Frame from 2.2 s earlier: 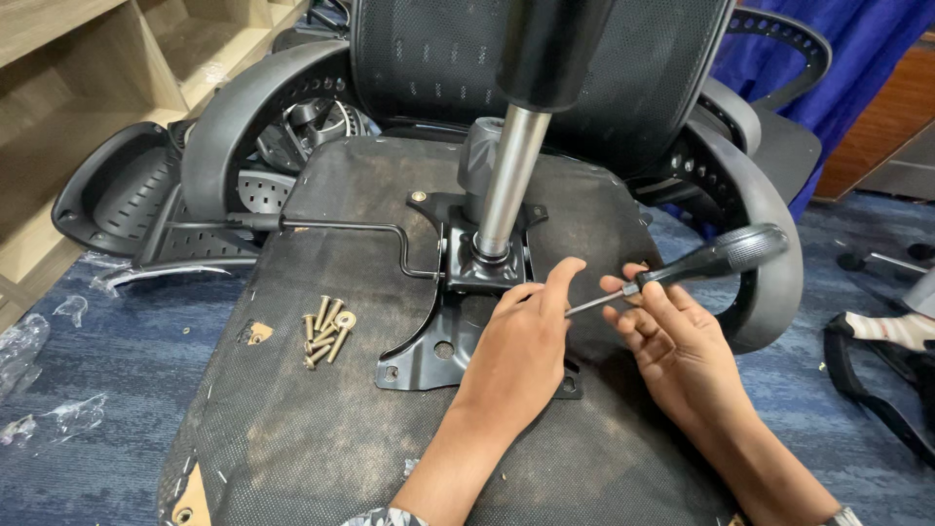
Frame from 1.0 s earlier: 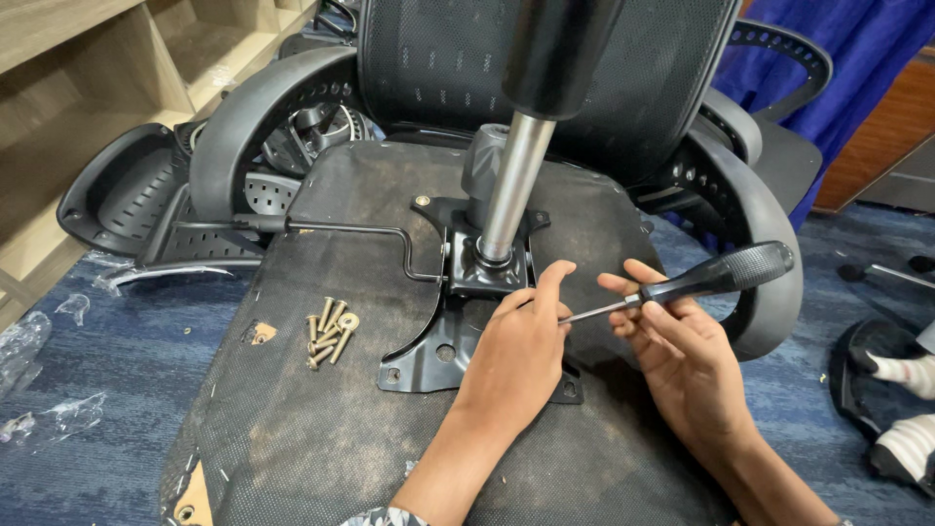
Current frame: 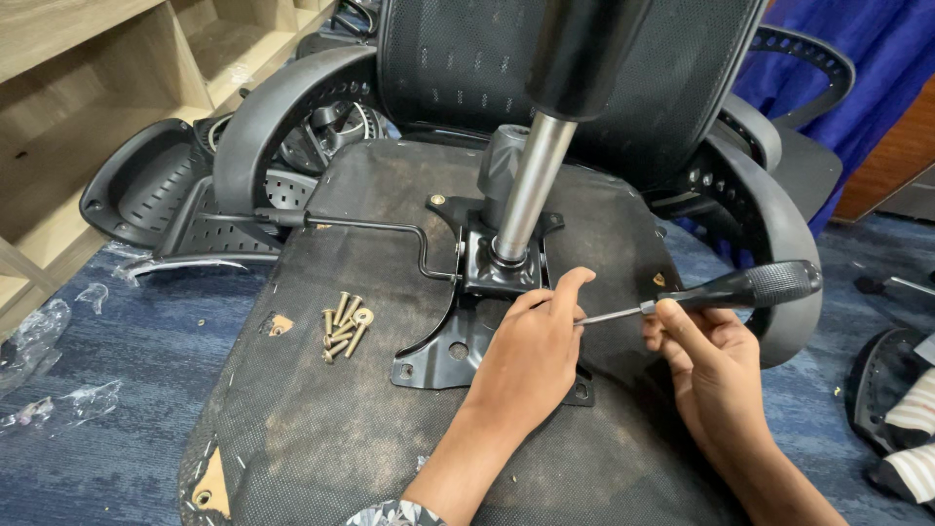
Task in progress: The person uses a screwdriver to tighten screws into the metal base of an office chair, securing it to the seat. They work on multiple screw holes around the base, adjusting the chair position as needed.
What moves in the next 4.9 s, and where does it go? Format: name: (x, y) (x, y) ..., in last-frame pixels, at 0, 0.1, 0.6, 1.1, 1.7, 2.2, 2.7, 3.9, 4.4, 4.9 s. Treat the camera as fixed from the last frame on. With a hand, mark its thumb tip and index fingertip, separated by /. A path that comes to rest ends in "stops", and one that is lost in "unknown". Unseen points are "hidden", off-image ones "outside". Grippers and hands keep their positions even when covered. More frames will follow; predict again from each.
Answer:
black-handled screwdriver: (704, 297) (705, 297) (699, 290) (695, 299) (697, 303) (687, 305) (641, 304) (598, 269) (578, 271) (563, 292)
office chair seat with metal base and gas lift: (476, 324) (477, 325) (472, 321) (470, 317) (471, 311) (468, 304) (430, 279) (446, 296) (435, 299) (434, 293)
left hand: (578, 326)/(589, 274) (579, 325)/(589, 273) (578, 326)/(589, 276) (562, 330)/(585, 278) (557, 337)/(588, 287) (557, 326)/(568, 284) (509, 306)/(518, 263) (477, 315)/(494, 281) (465, 314)/(478, 271) (459, 313)/(452, 298)
right hand: (665, 304)/(664, 296) (667, 305)/(665, 296) (673, 301)/(663, 284) (665, 296)/(671, 297) (666, 297)/(667, 302) (652, 293)/(651, 306) (597, 285)/(599, 294) (609, 289)/(605, 234) (600, 255)/(627, 273) (585, 317)/(597, 290)

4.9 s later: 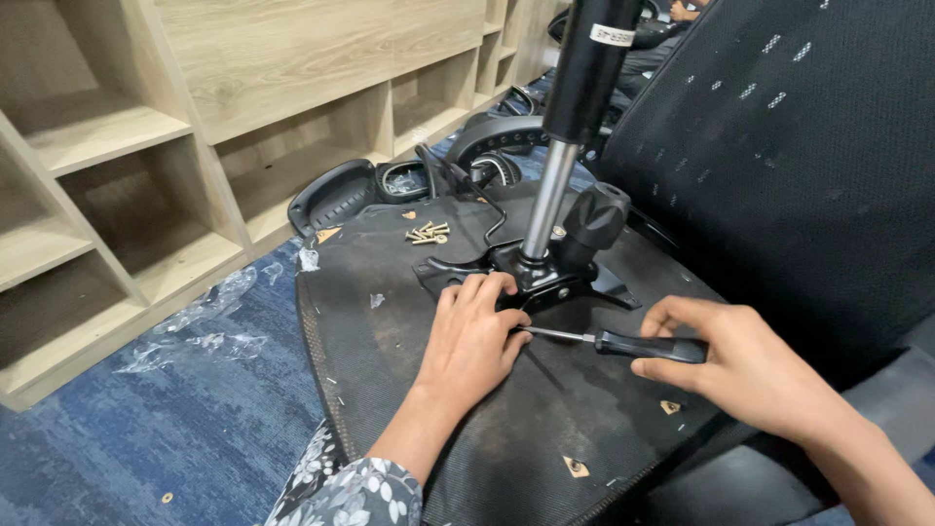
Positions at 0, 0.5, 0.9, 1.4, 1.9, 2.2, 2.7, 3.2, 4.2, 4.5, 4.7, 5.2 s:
black-handled screwdriver: (625, 345) (629, 363) (627, 355) (620, 355) (620, 356) (627, 357) (624, 373) (623, 354) (624, 365) (625, 359) (626, 352) (625, 368)
left hand: (528, 338)/(525, 324) (524, 334)/(526, 323) (520, 331)/(528, 319) (505, 332)/(533, 309) (509, 331)/(537, 303) (520, 326)/(535, 313) (518, 326)/(533, 309) (515, 327)/(532, 312) (509, 331)/(534, 305) (509, 335)/(537, 302) stops
right hand: (641, 371)/(659, 352) (646, 358)/(659, 384) (638, 356)/(649, 372) (627, 387)/(627, 353) (619, 360)/(626, 373) (630, 379)/(645, 366) (609, 360)/(620, 393) (633, 379)/(645, 363) (620, 358)/(629, 396) (620, 371)/(624, 364) (620, 367)/(624, 343) (616, 351)/(609, 390)

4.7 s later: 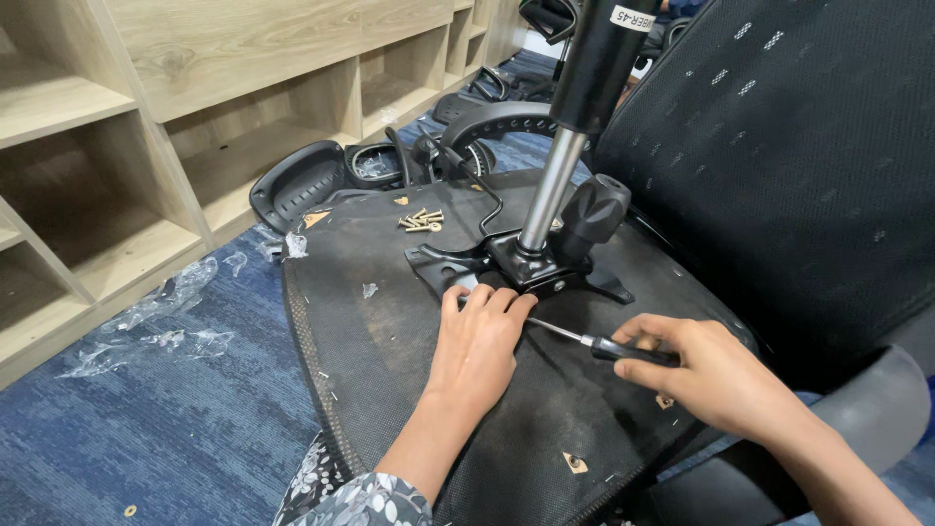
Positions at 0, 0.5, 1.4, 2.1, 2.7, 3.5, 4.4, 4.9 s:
black-handled screwdriver: (617, 351) (617, 369) (620, 370) (671, 338) (671, 340) (652, 349) (649, 370) (645, 366)
left hand: (499, 332)/(529, 294) (500, 330)/(527, 294) (505, 337)/(525, 302) (500, 334)/(524, 298) (499, 323)/(524, 295) (508, 323)/(522, 282) (530, 323)/(542, 294) (542, 299)/(538, 294)
right hand: (611, 367)/(613, 341) (608, 352)/(601, 391) (609, 350)/(618, 393) (662, 348)/(664, 340) (666, 356)/(668, 337) (648, 363)/(642, 336) (641, 341)/(615, 380) (626, 390)/(634, 363)

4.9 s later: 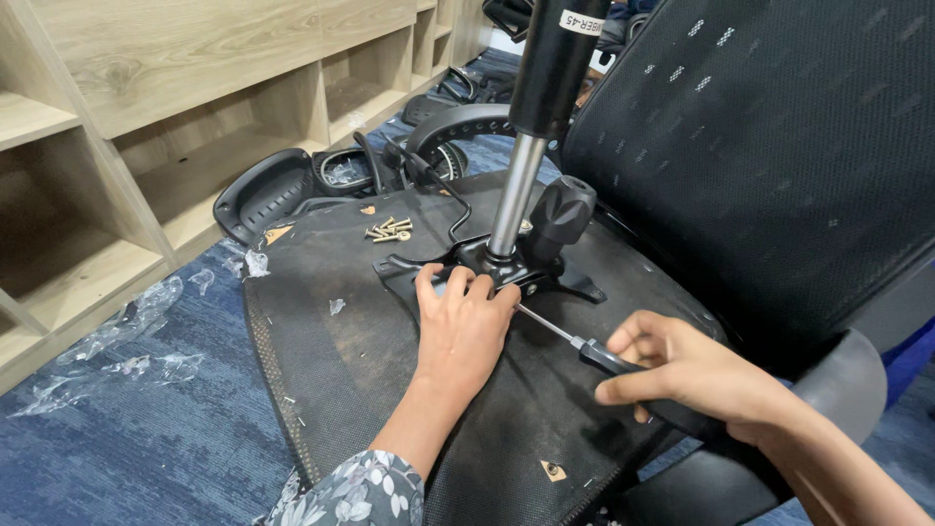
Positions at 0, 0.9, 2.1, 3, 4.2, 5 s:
black-handled screwdriver: (614, 365) (619, 356) (603, 353) (600, 357) (604, 363) (594, 354)
left hand: (511, 304)/(507, 300) (499, 304)/(512, 290) (499, 322)/(513, 284) (514, 333)/(512, 320) (523, 337)/(511, 323) (516, 332)/(508, 318)
right hand: (596, 391)/(604, 363) (617, 392)/(592, 339) (607, 376)/(600, 343) (599, 350)/(601, 370) (597, 349)/(604, 391) (601, 365)/(605, 362)

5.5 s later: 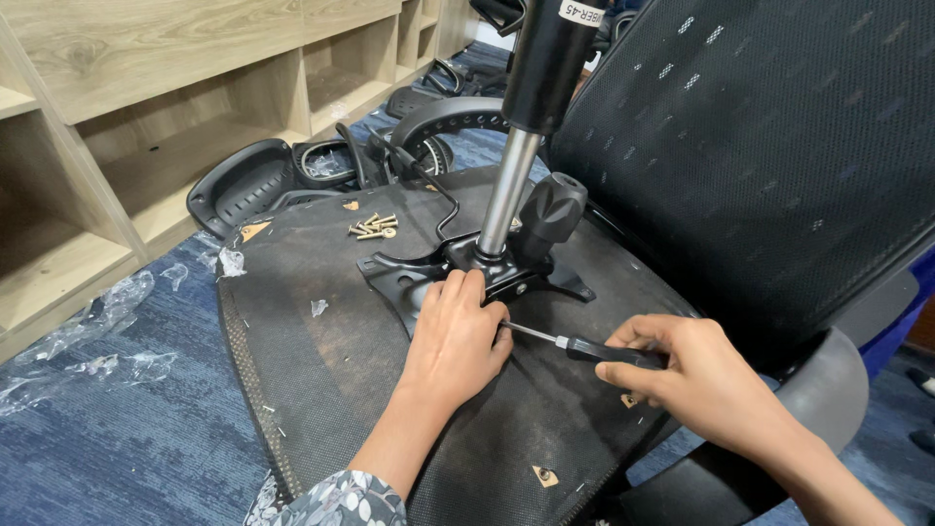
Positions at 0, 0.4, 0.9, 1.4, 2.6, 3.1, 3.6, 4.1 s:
right hand: (594, 370)/(607, 364) (599, 385)/(608, 369) (594, 363)/(615, 382) (595, 362)/(608, 402) (607, 376)/(612, 367) (603, 353)/(616, 402) (600, 357)/(614, 369) (606, 345)/(608, 387)

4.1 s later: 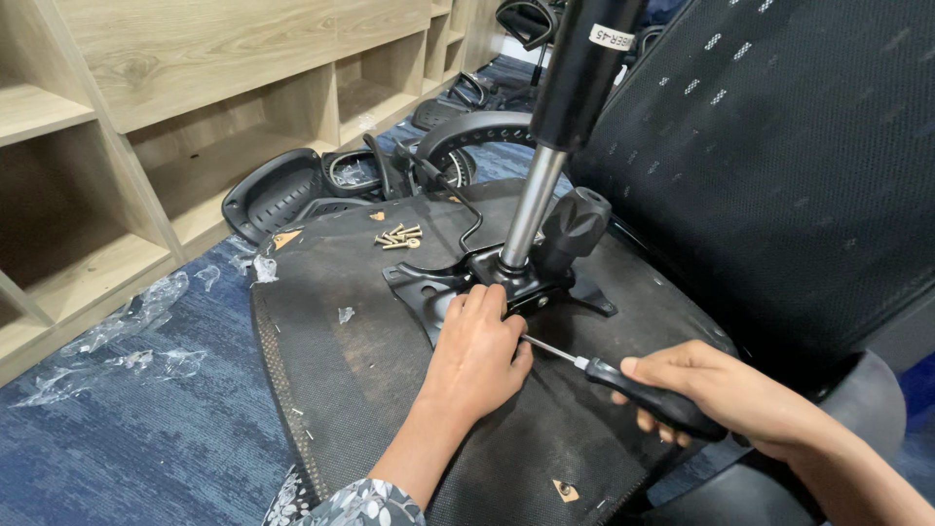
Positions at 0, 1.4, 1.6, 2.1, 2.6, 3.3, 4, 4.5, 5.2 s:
black-handled screwdriver: (617, 380) (617, 372) (617, 373) (628, 372) (649, 385) (648, 375) (646, 383) (641, 382) (636, 383)
office chair seat with metal base and gas lift: (488, 319) (489, 321) (488, 319) (497, 331) (507, 350) stops
left hand: (527, 346)/(514, 337) (529, 345)/(516, 335) (529, 345)/(516, 334) (537, 352)/(527, 340) (543, 360)/(539, 352) (535, 358)/(529, 348) (535, 362)/(531, 312) (535, 362)/(531, 312) (534, 358)/(535, 347)
right hand: (624, 361)/(626, 404) (619, 397)/(636, 375) (621, 390)/(635, 390) (639, 409)/(634, 372) (679, 372)/(679, 397) (675, 394)/(679, 374) (670, 390)/(667, 371) (675, 410)/(680, 394) (667, 408)/(686, 407)

